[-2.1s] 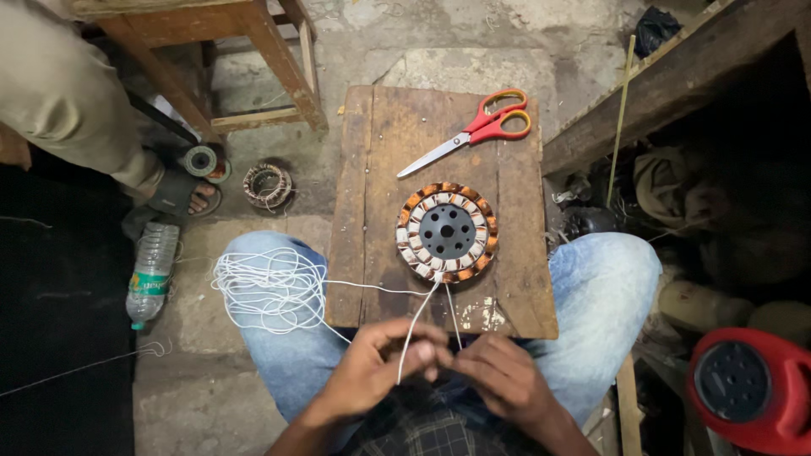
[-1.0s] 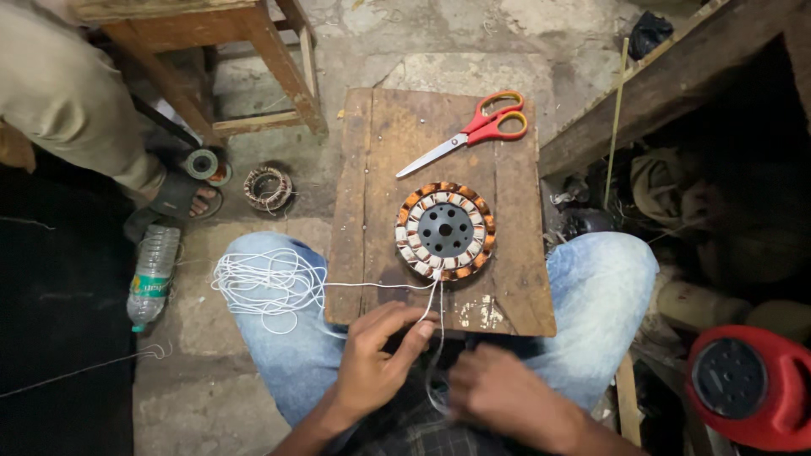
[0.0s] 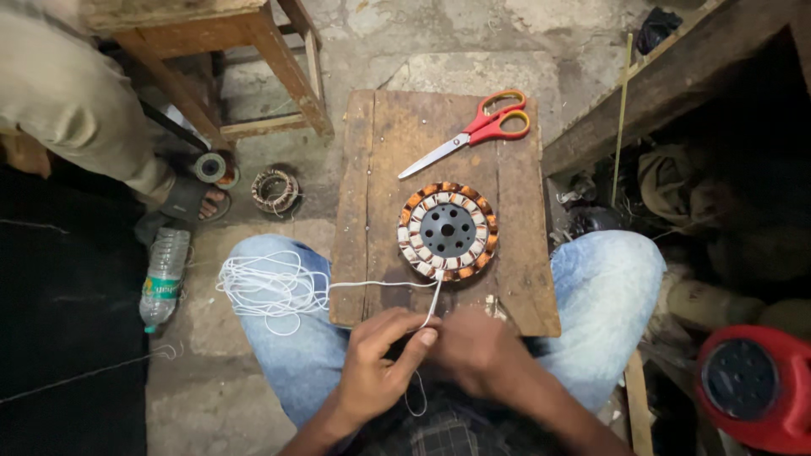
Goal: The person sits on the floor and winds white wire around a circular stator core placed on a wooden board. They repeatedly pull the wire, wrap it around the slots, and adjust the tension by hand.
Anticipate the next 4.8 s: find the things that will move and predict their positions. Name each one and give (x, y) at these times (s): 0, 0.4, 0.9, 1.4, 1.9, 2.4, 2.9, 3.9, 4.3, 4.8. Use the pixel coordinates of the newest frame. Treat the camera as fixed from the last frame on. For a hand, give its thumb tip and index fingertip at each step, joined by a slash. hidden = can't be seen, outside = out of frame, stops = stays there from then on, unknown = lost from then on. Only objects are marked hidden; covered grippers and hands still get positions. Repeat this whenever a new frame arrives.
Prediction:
white winding string: (294, 289) (303, 291) (303, 293) (305, 297) (310, 296) (310, 298) (316, 297) (325, 300) (326, 304) (333, 309)
left hand: (430, 333)/(432, 323) (439, 341)/(438, 329) (444, 344)/(444, 331) (438, 341)/(436, 329) (442, 344)/(443, 331) (446, 346)/(440, 337) (450, 352)/(449, 340) (431, 333)/(432, 322) (448, 348)/(443, 334) (448, 350)/(446, 336)
right hand: (440, 369)/(433, 358) (453, 315)/(465, 296) (455, 370)/(459, 351) (464, 427)/(466, 408) (474, 433)/(457, 428) (452, 351)/(442, 335) (448, 313)/(452, 295) (476, 435)/(466, 424) (446, 347)/(445, 335) (448, 324)/(446, 302)

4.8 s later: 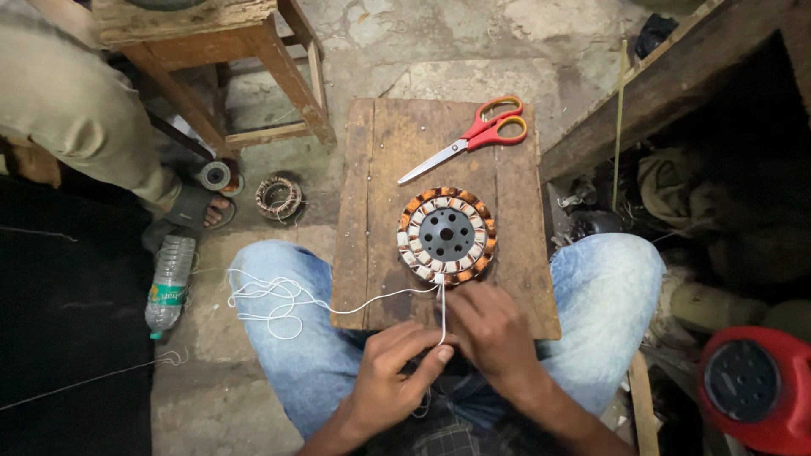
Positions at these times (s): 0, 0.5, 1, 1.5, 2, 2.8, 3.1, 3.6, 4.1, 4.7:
white winding string: (336, 312) (343, 314) (349, 315) (348, 315) (352, 314) (363, 310) (363, 309) (363, 311) (368, 307) (437, 321)
right hand: (449, 327)/(447, 305) (458, 342)/(471, 335) (481, 451)/(488, 445) (458, 449)/(472, 438) (446, 352)/(437, 334) (473, 455)/(477, 449) (443, 333)/(445, 312) (450, 311)/(466, 298) (475, 424)/(481, 409) (460, 440)/(460, 423)

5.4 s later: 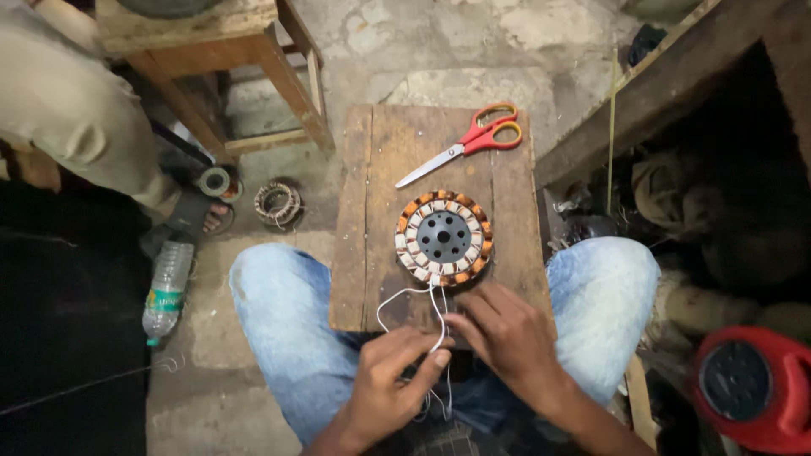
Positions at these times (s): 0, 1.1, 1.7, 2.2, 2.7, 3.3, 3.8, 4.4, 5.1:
white winding string: (441, 327) (442, 317) (440, 295) (437, 295) (439, 288) (427, 355) (447, 352) (428, 363) (413, 348)
left hand: (445, 354)/(444, 341) (440, 280)/(444, 261) (409, 280)/(411, 264) (427, 302)/(434, 276) (422, 298)/(436, 272) (419, 295)/(436, 269) (436, 301)/(437, 272) (443, 322)/(450, 297) (440, 313)/(445, 292)
right hand: (457, 331)/(468, 319) (454, 318)/(450, 310) (440, 258)/(451, 254) (442, 254)/(451, 253) (434, 310)/(447, 296) (436, 314)/(449, 297) (445, 386)/(445, 374) (632, 173)/(643, 163) (591, 181)/(611, 161)

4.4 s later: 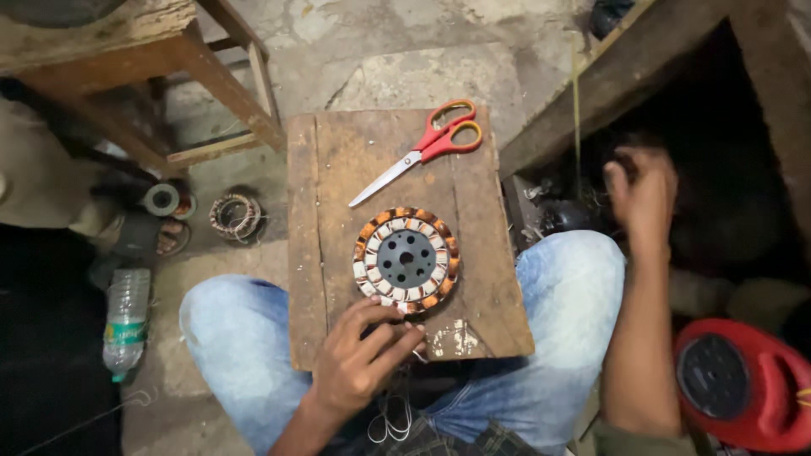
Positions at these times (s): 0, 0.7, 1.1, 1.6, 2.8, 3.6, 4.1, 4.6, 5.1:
white winding string: (399, 399) (382, 385) (376, 393) (378, 398) (424, 378) (402, 357) (407, 346) (410, 352) (411, 355)
steel cup: hidden hidden hidden (619, 149) (543, 416) (660, 239) (653, 120) hidden hidden
left hand: (414, 350)/(419, 325) (410, 342)/(414, 320) (402, 343)/(409, 322) (400, 345)/(408, 320) (414, 313)/(421, 295) (399, 335)/(399, 315) (404, 329)/(408, 308) (404, 334)/(409, 315) (408, 338)/(409, 318)
right hand: (611, 160)/(622, 148) (572, 164)/(592, 141) (577, 164)/(610, 133) (589, 156)/(628, 134) outside (614, 262)/(732, 227) (624, 123)/(645, 118) (599, 98)/(638, 98) (562, 133)/(600, 107)

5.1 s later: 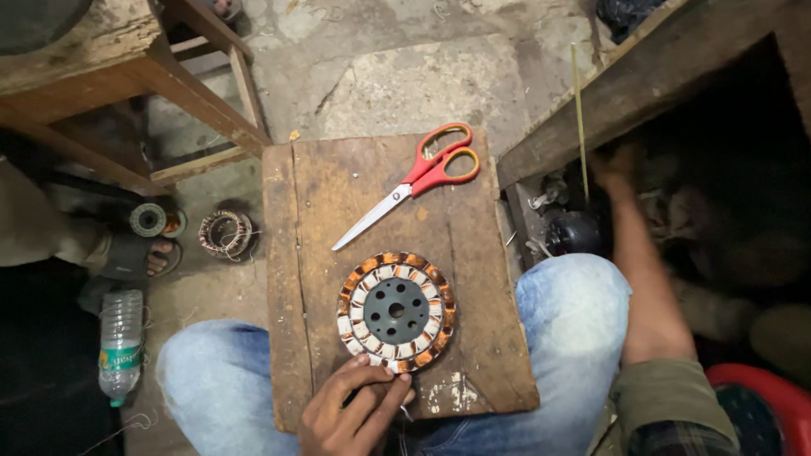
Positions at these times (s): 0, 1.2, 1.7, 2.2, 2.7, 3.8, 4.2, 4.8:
white winding string: (407, 414) (399, 398) (400, 404) (412, 421) (406, 430) (323, 391) (289, 405) (275, 375)
left hand: (404, 392)/(405, 374) outside (336, 390)/(359, 381) (374, 380)/(393, 356) (380, 384)/(394, 359) (134, 398)/(160, 386) outside/(381, 450) outside/(314, 422)
right hand: (568, 138)/(611, 109) (414, 405)/(407, 374) (416, 393)/(412, 378) (418, 435)/(418, 425) outside/(411, 452) (537, 373)/(536, 362) outside (422, 443)/(419, 434)

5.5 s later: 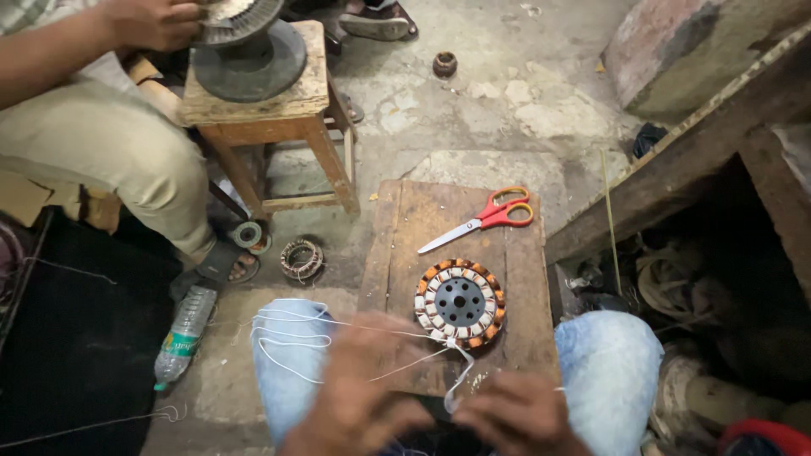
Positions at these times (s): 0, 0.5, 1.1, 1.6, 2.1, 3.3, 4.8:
white winding string: (342, 332) (343, 321) (328, 328) (334, 333) (314, 328) (329, 332) (316, 336)
left hand: (417, 417)/(412, 365) (287, 318)/(249, 297) (220, 304)/(172, 287) (251, 347)/(253, 320) (387, 377)/(398, 378) (246, 326)/(268, 326) (338, 354)/(329, 309)
right hand: (467, 413)/(471, 398) (553, 367)/(553, 352) (567, 364)/(570, 352) (552, 366)/(553, 350) (489, 387)/(494, 373) (561, 344)/(566, 337) (476, 402)/(476, 390)

